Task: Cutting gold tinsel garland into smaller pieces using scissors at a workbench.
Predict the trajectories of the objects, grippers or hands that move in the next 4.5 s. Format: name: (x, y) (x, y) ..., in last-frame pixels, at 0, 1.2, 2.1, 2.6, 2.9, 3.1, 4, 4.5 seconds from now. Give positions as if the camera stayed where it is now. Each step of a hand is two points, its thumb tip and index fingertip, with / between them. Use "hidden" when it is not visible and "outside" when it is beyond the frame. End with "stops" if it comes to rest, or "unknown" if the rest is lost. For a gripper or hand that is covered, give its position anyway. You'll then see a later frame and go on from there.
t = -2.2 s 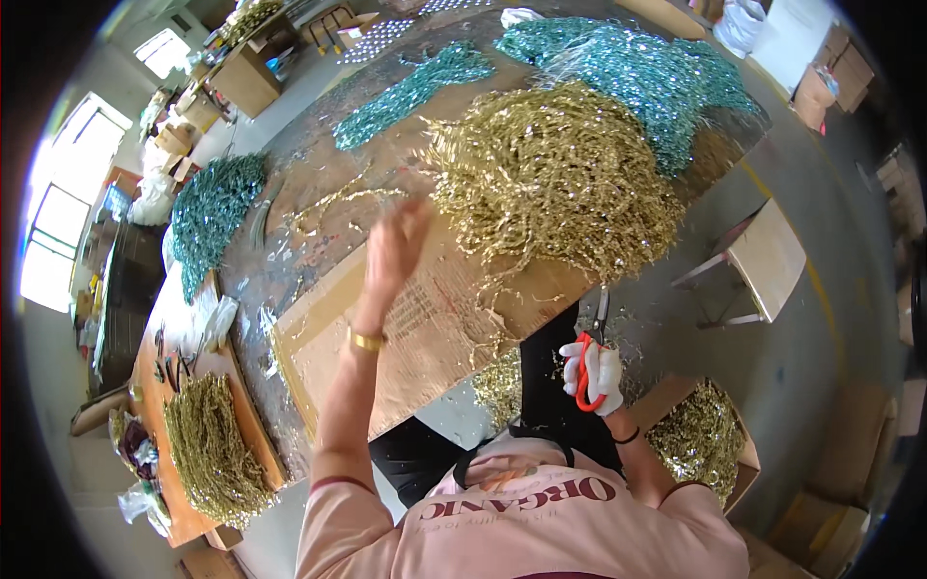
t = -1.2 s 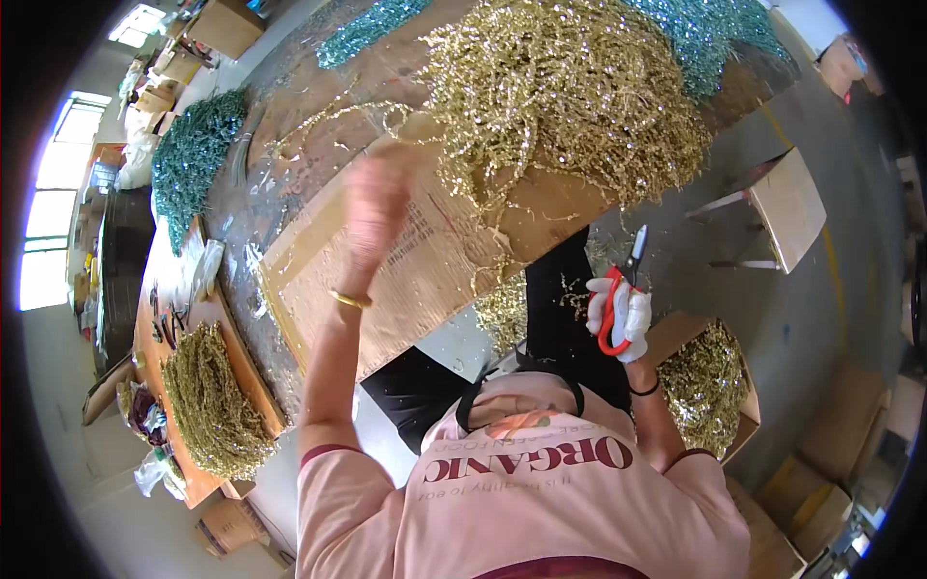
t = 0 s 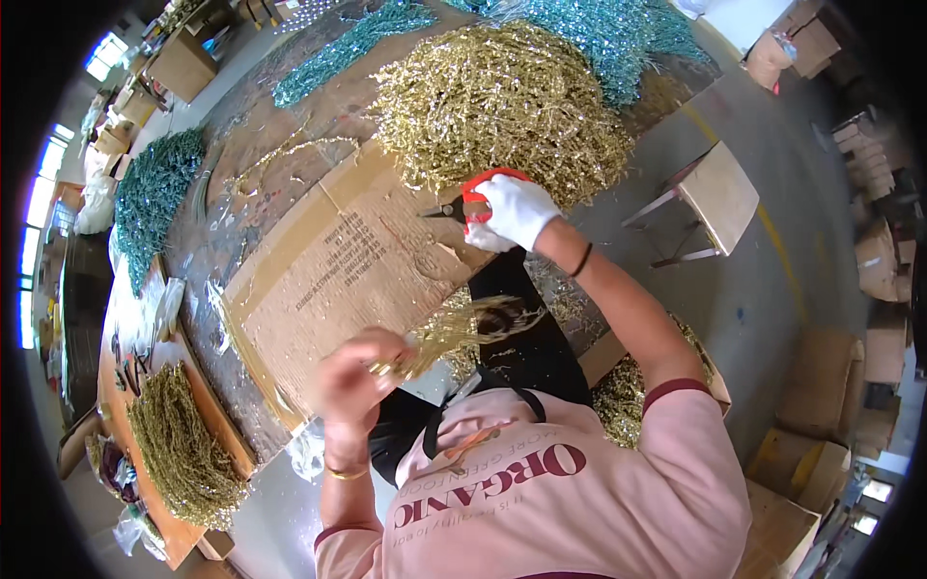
bundle of gold tinsel strands: (442, 333) (267, 262) (271, 253) (274, 247) (288, 300) (330, 330) (356, 337) (348, 348)
left hand: (395, 373)/(387, 363) (118, 292)/(126, 242) unknown
right hand: (475, 219)/(482, 195) (473, 235)/(454, 250) (469, 292)/(464, 300) (287, 261)/(263, 212) (445, 299)/(434, 263) (474, 288)/(456, 278) (453, 264)/(435, 248) (447, 276)/(430, 261)

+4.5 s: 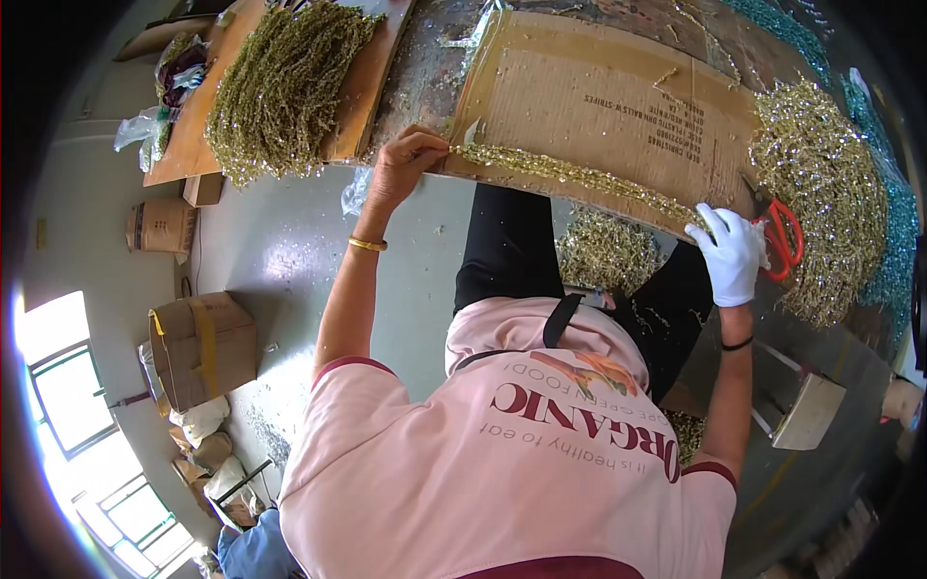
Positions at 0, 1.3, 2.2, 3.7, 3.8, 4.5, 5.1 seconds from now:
red-handled scissors: (775, 232) (775, 232) (775, 232) (775, 232) (775, 232) (763, 217) (791, 246)
bundle of gold tinsel strands: (575, 174) (598, 184) (578, 182) (590, 184) (611, 185) stops
left hand: (439, 152)/(444, 146) (687, 235)/(697, 217) (695, 242)/(696, 228) (489, 129)/(499, 114) (616, 172)/(627, 160) (681, 228)/(697, 218) (682, 227)/(696, 219)
right hand: (696, 231)/(702, 211) (695, 233)/(706, 217) (718, 236)/(722, 225) (711, 240)/(711, 231) (709, 237)/(710, 228) (762, 241)/(778, 227) (771, 249)/(776, 231)

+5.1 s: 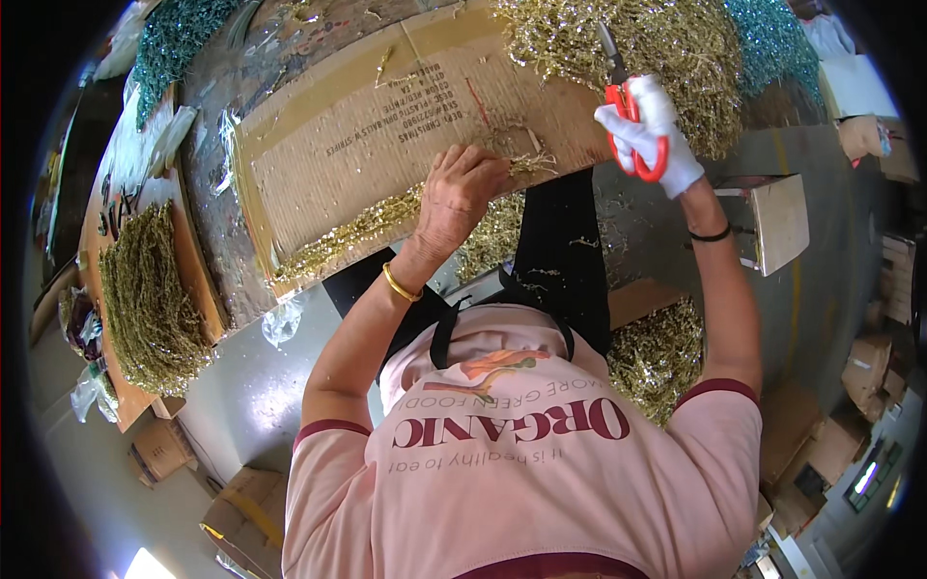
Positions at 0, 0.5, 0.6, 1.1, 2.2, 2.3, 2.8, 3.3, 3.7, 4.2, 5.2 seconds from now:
red-handled scissors: (626, 107) (570, 244) (564, 238) (556, 238) (549, 239) (550, 238) (553, 239) (552, 234) (550, 235) (569, 240) (526, 235)
bundle of gold tinsel strands: (406, 207) (405, 208) (403, 209) (403, 209) (402, 209) (403, 209) (404, 208) (401, 210) (401, 208) (404, 208) (380, 213)
left hand: (500, 181)/(505, 163) (499, 179)/(506, 162) (498, 179)/(505, 162) (498, 182)/(504, 168) (497, 188)/(504, 175) (499, 188)/(505, 176) (495, 185)/(505, 173) (500, 190)/(506, 178) (498, 188)/(506, 177) (504, 189)/(507, 175) (480, 176)/(481, 158)
right hand: (607, 126)/(602, 103) (571, 238)/(550, 260) (557, 244)/(548, 259) (545, 247)/(540, 260) (552, 257)/(527, 227) (542, 267)/(519, 240) (536, 226)/(540, 256) (530, 239)/(523, 244) (537, 240)/(540, 251) (557, 230)/(554, 267) (509, 261)/(510, 251)

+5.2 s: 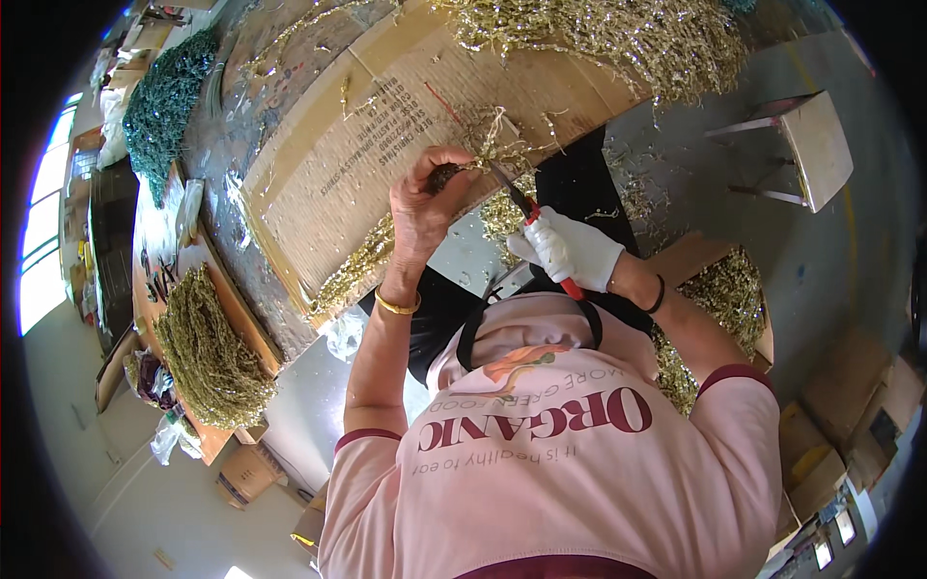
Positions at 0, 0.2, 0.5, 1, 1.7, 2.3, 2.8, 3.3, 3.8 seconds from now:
right hand: (525, 252)/(526, 241) (518, 248)/(526, 232) (523, 242)/(535, 224) (527, 236)/(524, 237) (513, 260)/(519, 230) (513, 252)/(520, 227) (519, 239)/(525, 231) (525, 239)/(547, 215) (507, 239)/(547, 192)

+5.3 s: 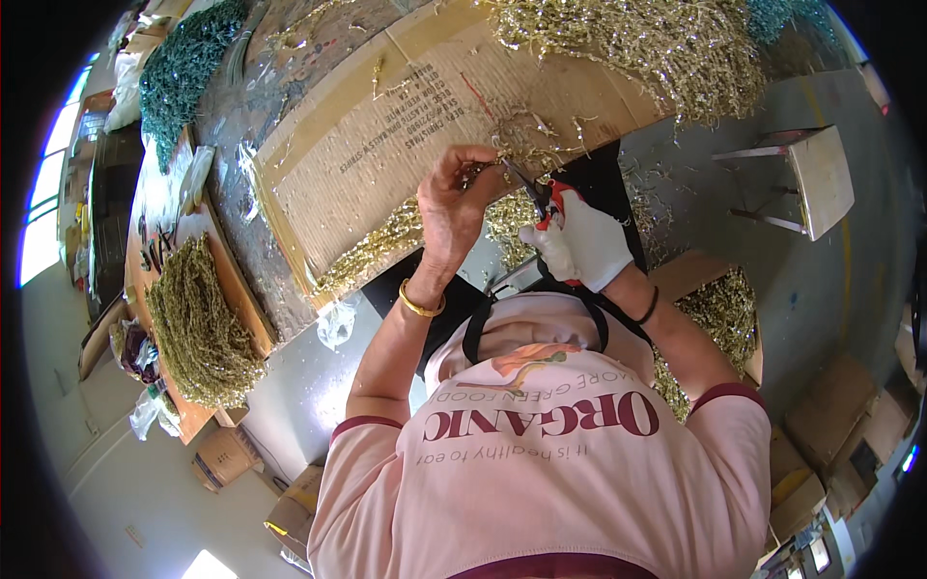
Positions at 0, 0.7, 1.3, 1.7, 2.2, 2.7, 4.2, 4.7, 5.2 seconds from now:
red-handled scissors: (549, 211) (541, 212) (547, 200) (548, 198) (550, 199) (553, 202) (564, 193) stops
right hand: (524, 235)/(563, 207) (517, 233)/(551, 206) (524, 226)/(563, 195) (523, 224)/(565, 189) (523, 223)/(567, 191) (533, 220)/(565, 200) (543, 219)/(581, 187) stops

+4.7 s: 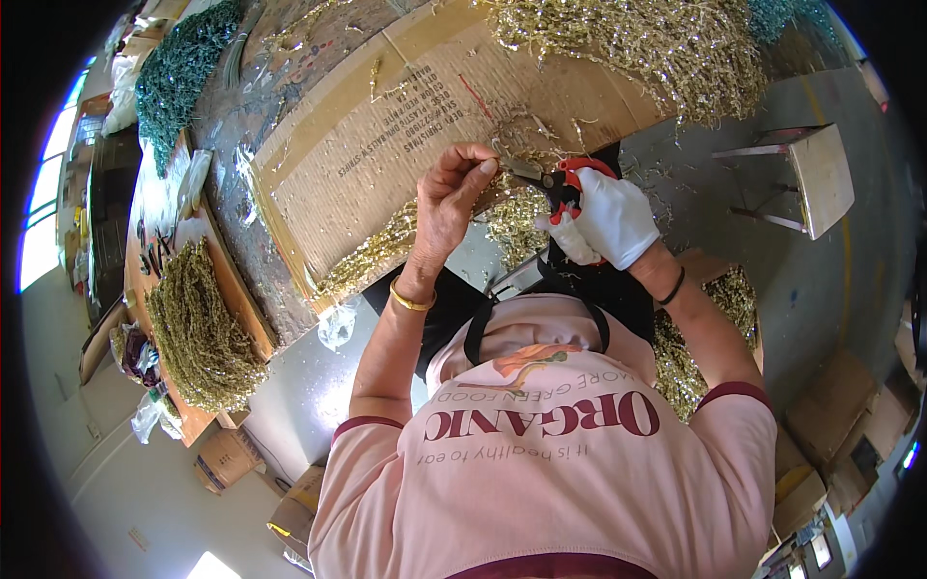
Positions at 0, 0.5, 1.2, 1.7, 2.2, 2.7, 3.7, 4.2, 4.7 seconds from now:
red-handled scissors: (566, 193) (568, 192) (572, 187) (612, 95) stops
bundle of gold tinsel strands: (403, 227) (402, 226) (401, 226) (415, 206) (410, 211) (408, 255) (280, 253) (284, 257) (280, 267)
left hand: (489, 164)/(493, 156) (489, 164)/(493, 155) (490, 161)/(492, 152) (414, 137)/(415, 116) (333, 265)/(310, 234) (318, 321)/(313, 308) (118, 290)/(139, 224) unknown
right hand: (545, 222)/(585, 187) (547, 222)/(585, 186) (553, 208)/(586, 176) (602, 93)/(623, 73) (502, 201)/(488, 153) (536, 188)/(522, 163) (368, 268)/(371, 265) (369, 285)/(378, 314) (376, 302)/(388, 312)

